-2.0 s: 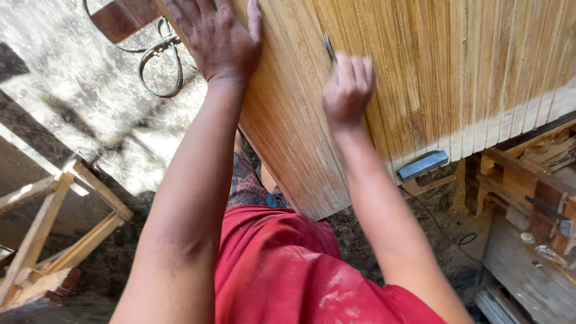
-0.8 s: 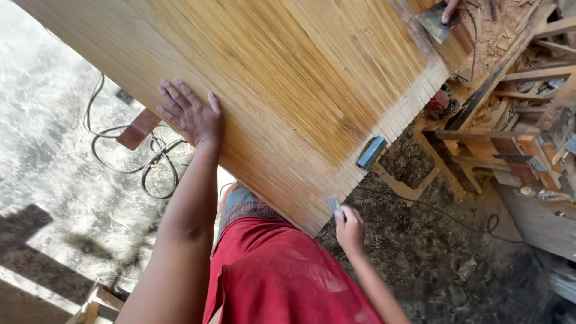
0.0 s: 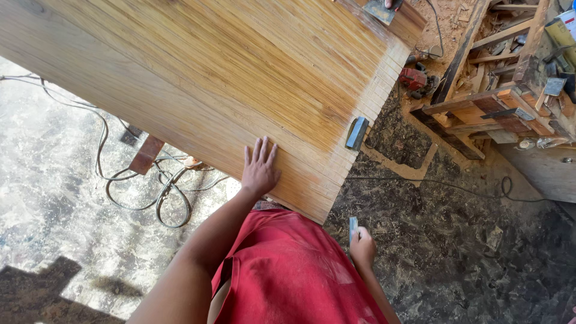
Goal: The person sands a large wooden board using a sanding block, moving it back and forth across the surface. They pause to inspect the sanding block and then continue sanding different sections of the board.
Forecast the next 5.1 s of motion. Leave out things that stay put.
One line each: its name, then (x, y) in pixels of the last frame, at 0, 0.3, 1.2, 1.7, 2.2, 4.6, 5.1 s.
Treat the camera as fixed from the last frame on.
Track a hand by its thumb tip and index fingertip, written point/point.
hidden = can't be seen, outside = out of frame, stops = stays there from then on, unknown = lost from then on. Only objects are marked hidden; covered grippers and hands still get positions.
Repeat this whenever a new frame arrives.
folded blue-grey sandpaper strip: (353, 228) (355, 218) (351, 164) (296, 125) (274, 105) (257, 96) (249, 90)
left hand: (280, 171)/(274, 143) (274, 175)/(275, 146) (285, 182)/(279, 155) (241, 145)/(233, 125) (196, 93)/(180, 90) unknown
right hand: (355, 232)/(352, 237) (357, 221)/(357, 221) (354, 163)/(353, 161) (293, 126)/(300, 125) (285, 116)/(286, 117) (262, 98)/(265, 101) (255, 94)/(259, 97)

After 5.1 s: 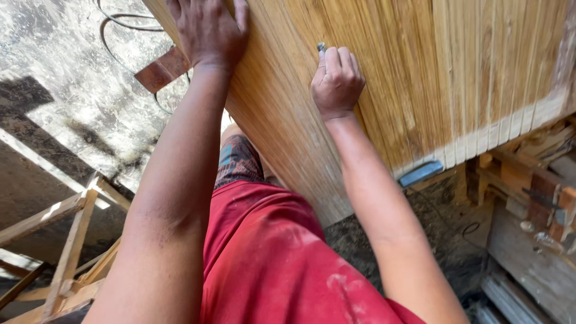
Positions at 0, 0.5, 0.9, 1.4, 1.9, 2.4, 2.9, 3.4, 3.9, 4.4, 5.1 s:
folded blue-grey sandpaper strip: (321, 50) (322, 59) (307, 25) (309, 41) (309, 38) (297, 7) outside outside outside outside (237, 68)
right hand: (326, 62)/(329, 70) (324, 64)/(325, 72) (310, 32)/(309, 41) (311, 44)/(313, 52) (311, 37)/(313, 41) (299, 7)/(302, 12) outside outside outside/(228, 25) outside/(185, 2) (238, 66)/(240, 77)

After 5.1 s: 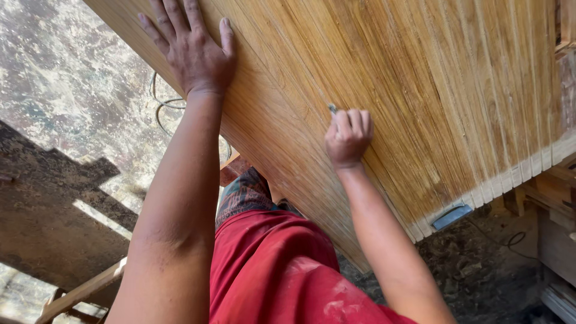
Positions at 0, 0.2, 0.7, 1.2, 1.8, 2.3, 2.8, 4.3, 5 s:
folded blue-grey sandpaper strip: (333, 110) (320, 95) (311, 76) (375, 149) (420, 221) (341, 197) (243, 232) outside outside
left hand: (226, 18)/outside (227, 13)/outside (228, 17)/outside (221, 5)/outside (225, 192)/(213, 174) (191, 277)/(181, 262) outside outside outside
right hand: (334, 108)/(335, 117) (322, 93)/(323, 104) (312, 80)/(315, 89) (374, 148)/(377, 156) (424, 217)/(423, 219) (334, 204)/(342, 192) (245, 238)/(246, 224) outside outside

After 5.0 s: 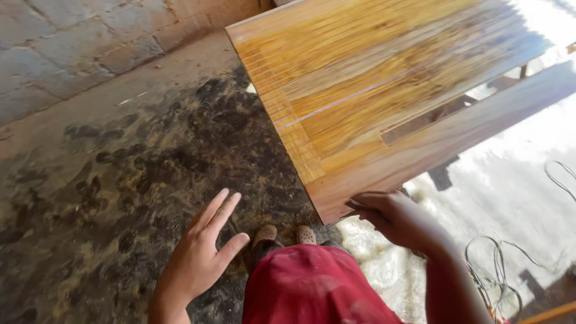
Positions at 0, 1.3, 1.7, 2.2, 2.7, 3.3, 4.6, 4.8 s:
folded blue-grey sandpaper strip: (353, 206) outside outside (420, 311) outside outside hidden hidden
left hand: (247, 240)/(236, 202) (356, 286)/(359, 270) (309, 289)/(318, 265) (363, 266)/(362, 250) outside (359, 309)/(366, 297) outside (447, 322)/(446, 316)
right hand: (365, 220)/(354, 209) outside outside (417, 309)/(405, 301) outside outside outside outside

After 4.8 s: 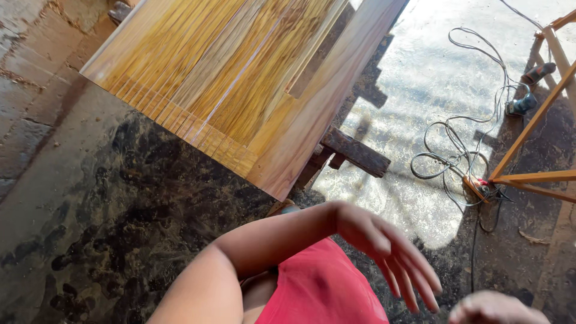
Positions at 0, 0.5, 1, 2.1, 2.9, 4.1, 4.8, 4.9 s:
folded blue-grey sandpaper strip: hidden (427, 233) (434, 239) (418, 251) outside outside outside outside
left hand: (398, 263)/(412, 251) (391, 224)/(391, 210) (410, 204)/(407, 185) (404, 229)/(396, 230) (453, 322)/(440, 322) outside outside outside/(511, 321)
right hand: (458, 262)/(446, 253) (427, 240)/(422, 237) (436, 250)/(431, 253) (402, 257)/(406, 246) outside outside outside outside

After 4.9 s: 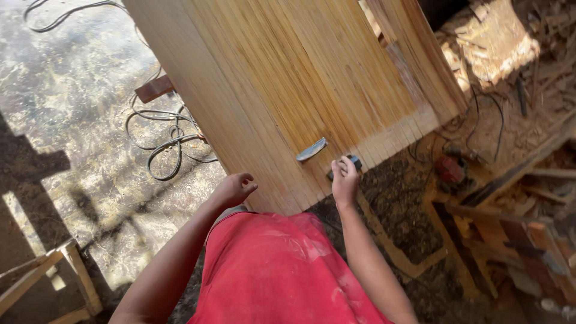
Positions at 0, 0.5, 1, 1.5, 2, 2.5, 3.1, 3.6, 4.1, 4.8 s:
folded blue-grey sandpaper strip: (311, 149) (311, 149) (311, 149) (311, 149) (311, 149) (311, 149) (311, 149) (323, 161) (212, 94) (200, 79)
dark sandpaper-wrapped sanding block: (347, 166) (328, 159) (253, 186) (249, 193) (285, 181) (271, 179) (316, 219) (308, 216) (312, 217) (308, 178)
left hand: (257, 184)/(251, 178) (256, 203)/(253, 195) (235, 192)/(234, 190) (218, 193)/(221, 192) (165, 208)/(171, 204) (168, 215)/(173, 213) (248, 181)/(249, 171) (303, 182)/(318, 170) (225, 114)/(206, 92) (216, 102)/(194, 84)
right hand: (334, 162)/(343, 155) (317, 169)/(325, 156) (258, 189)/(245, 184) (240, 193)/(230, 182) (253, 198)/(267, 178) (228, 194)/(258, 170) (288, 211)/(317, 210) (290, 203)/(318, 206) (289, 203)/(318, 207) (280, 172)/(307, 164)

